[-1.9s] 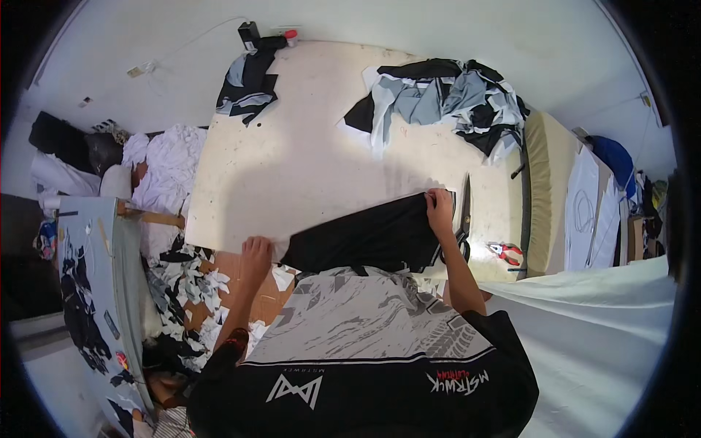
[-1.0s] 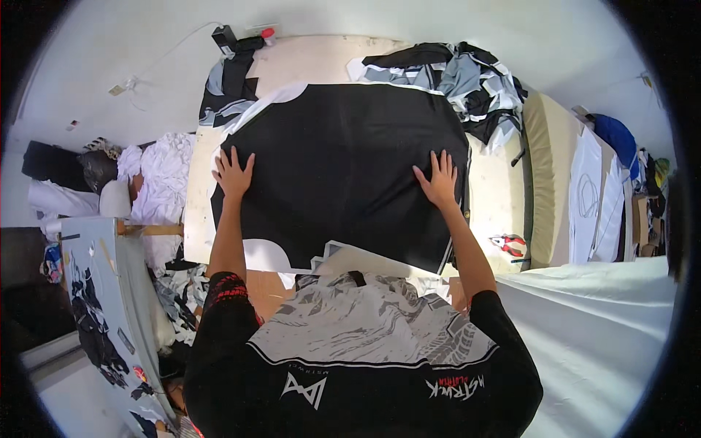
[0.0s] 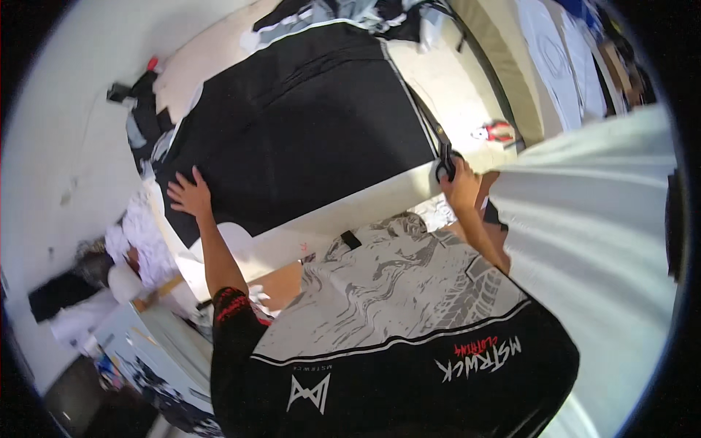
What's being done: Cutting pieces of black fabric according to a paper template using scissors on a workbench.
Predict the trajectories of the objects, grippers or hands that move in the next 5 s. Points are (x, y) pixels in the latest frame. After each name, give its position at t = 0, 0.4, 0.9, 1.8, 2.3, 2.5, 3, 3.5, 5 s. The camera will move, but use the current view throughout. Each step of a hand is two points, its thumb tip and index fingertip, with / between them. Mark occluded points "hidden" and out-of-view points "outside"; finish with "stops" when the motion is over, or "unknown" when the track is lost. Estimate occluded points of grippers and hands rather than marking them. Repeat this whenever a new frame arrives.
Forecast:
black fabric panel with white margins: (294, 131) (320, 207) stops
large black tailor's scissors: (440, 140) (450, 167) (458, 177) (419, 190) (417, 194) (416, 194) (399, 203) (383, 212) (362, 224)
left hand: (200, 167)/(178, 168) (302, 162)/(287, 149) (358, 195)/(351, 177) (382, 202)/(387, 202) (382, 204)/(388, 204) (383, 204)/(389, 203) (385, 205)/(391, 205) (387, 206)/(393, 205) (374, 254)/(373, 257)
right hand: (446, 174)/(454, 159) (446, 189)/(452, 195) (490, 191)/(502, 190) (462, 176)/(473, 169) (458, 181)/(468, 168) (458, 182)/(470, 167) (442, 193)/(455, 177) (428, 197)/(439, 182) (415, 205)/(428, 195)

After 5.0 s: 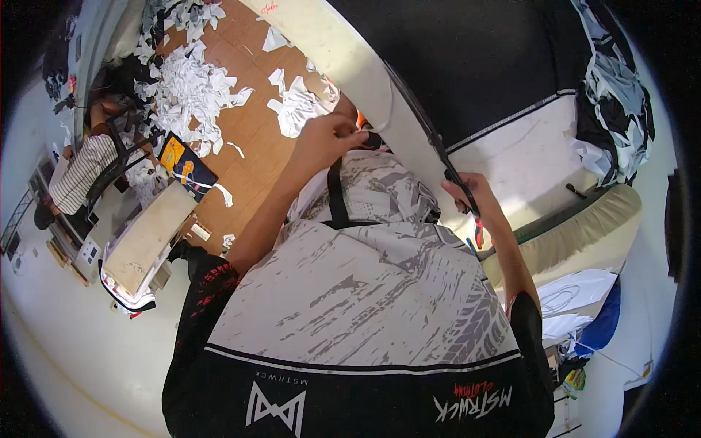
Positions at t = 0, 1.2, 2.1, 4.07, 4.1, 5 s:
large black tailor's scissors: (435, 140) (435, 141) (430, 123) (389, 41) (386, 37) (447, 120)
left hand: (360, 141)/(352, 138) (384, 76)/(388, 80) (393, 83)/(396, 87) (416, 120)/(419, 122) (417, 121)/(420, 123) (227, 72)/(229, 66)
right hand: (440, 184)/(452, 196) (436, 182)/(450, 194) (426, 164)/(442, 178) (395, 84)/(417, 102) (394, 81)/(416, 100) (424, 179)/(445, 177)

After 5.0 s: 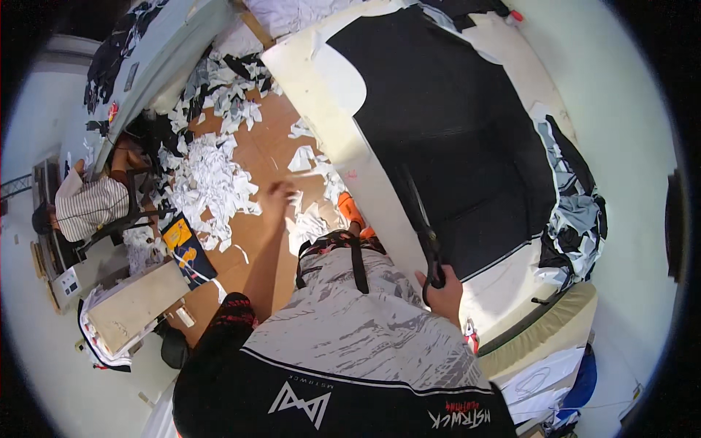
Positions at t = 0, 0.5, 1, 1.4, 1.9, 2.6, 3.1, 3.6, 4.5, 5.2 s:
black fabric panel with white margins: (449, 142) (449, 142) (452, 175) (442, 166) (449, 165) (461, 157) (447, 162) stops
large black tailor's scissors: (429, 239) (494, 263) (479, 291) (398, 273) (401, 309) (539, 244) (419, 279) (360, 241) (365, 210) (380, 220)
left hand: (285, 184)/(286, 180) (359, 137)/(350, 111) (354, 111)/(338, 79) (432, 185)/(457, 160) (508, 176)/(517, 148) (492, 92)/(492, 66) (388, 124)/(389, 96) (369, 135)/(362, 100) (372, 149)/(364, 109) (366, 143)/(351, 103)
right hand: (414, 278)/(428, 277) (470, 283)/(485, 290) (452, 300)/(460, 311) (368, 294)/(372, 302) (370, 314)/(373, 318) (516, 244)/(521, 259) (408, 276)/(408, 284) (343, 267)/(340, 275) (339, 222)/(335, 239) (360, 246)/(363, 257)

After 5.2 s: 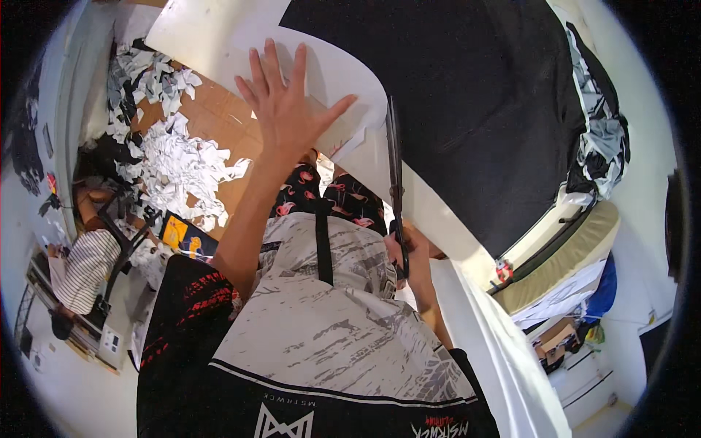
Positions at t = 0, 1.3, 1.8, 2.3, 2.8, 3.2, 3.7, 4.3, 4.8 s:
black fabric panel with white margins: (466, 99) (466, 99) (466, 99) (466, 99) (466, 99) (466, 99) (493, 81) (530, 106) (530, 106)
large black tailor's scissors: (398, 192) (421, 132) (402, 99) (378, 76) (357, 57) (329, 28) (537, 215) (376, 228) (347, 170)
left hand: (352, 101)/(308, 48) (348, 116)/(293, 57) (344, 116)/(287, 57) (342, 114)/(283, 54) (340, 114)/(284, 53) (338, 117)/(279, 56) (311, 50)/(310, 13) (324, 93)/(349, 51) (348, 106)/(370, 59)
right hand: (383, 234)/(389, 245) (429, 181)/(447, 189) (424, 148)/(443, 154) (400, 119)/(432, 125) (385, 99)/(420, 104) (355, 91)/(390, 100) (511, 217)/(511, 227) (364, 260)/(352, 270) (325, 216)/(321, 229)

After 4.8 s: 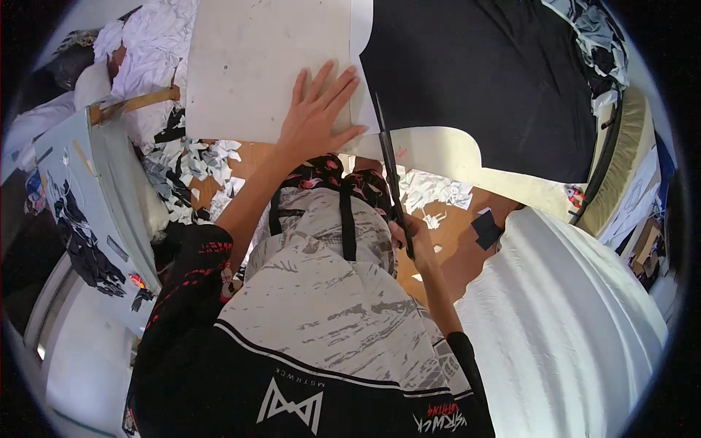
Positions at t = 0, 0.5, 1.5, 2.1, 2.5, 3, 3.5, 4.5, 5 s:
black fabric panel with white margins: (476, 82) (476, 82) (476, 82) (492, 75) (490, 77) (478, 94) stops
large black tailor's scissors: (392, 175) (394, 171) (398, 148) (398, 196) (404, 223) (412, 204) (414, 194) (408, 177) (411, 174)
left hand: (364, 126)/(357, 80) (373, 130)/(365, 83) (378, 134)/(372, 84) (430, 108)/(447, 72) (494, 171)/(509, 136) (406, 124)/(399, 85) (408, 124)/(398, 79) (378, 125)/(352, 70) (377, 129)/(349, 69)
right hand: (390, 222)/(392, 233) (387, 218)/(390, 228) (388, 187)/(394, 203) (394, 236)/(404, 245) (391, 258)/(395, 271) (399, 235)/(398, 252) (401, 223)/(402, 241) (401, 220)/(407, 230) (406, 216)/(412, 222)

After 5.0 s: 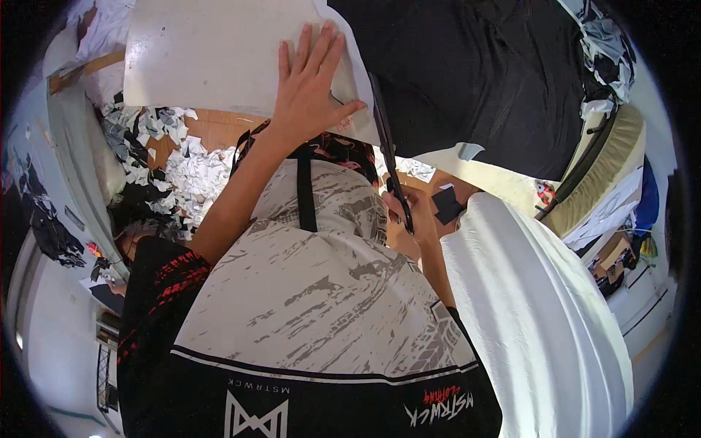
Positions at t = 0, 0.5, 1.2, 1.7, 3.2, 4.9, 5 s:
large black tailor's scissors: (389, 153) (387, 161) (387, 135) (395, 128) (392, 94) (358, 147) (356, 131)
left hand: (362, 104)/(344, 37) (359, 97)/(341, 31) (366, 101)/(347, 29) (361, 105)/(342, 35) (312, 79)/(291, 26) (333, 52)/(356, 27) (335, 53)/(358, 28)
right hand: (380, 196)/(384, 202) (379, 209)/(384, 215) (374, 181)/(383, 195) (388, 179)/(394, 188) (402, 147)/(424, 158) (338, 190)/(341, 199) (335, 179)/(338, 190)

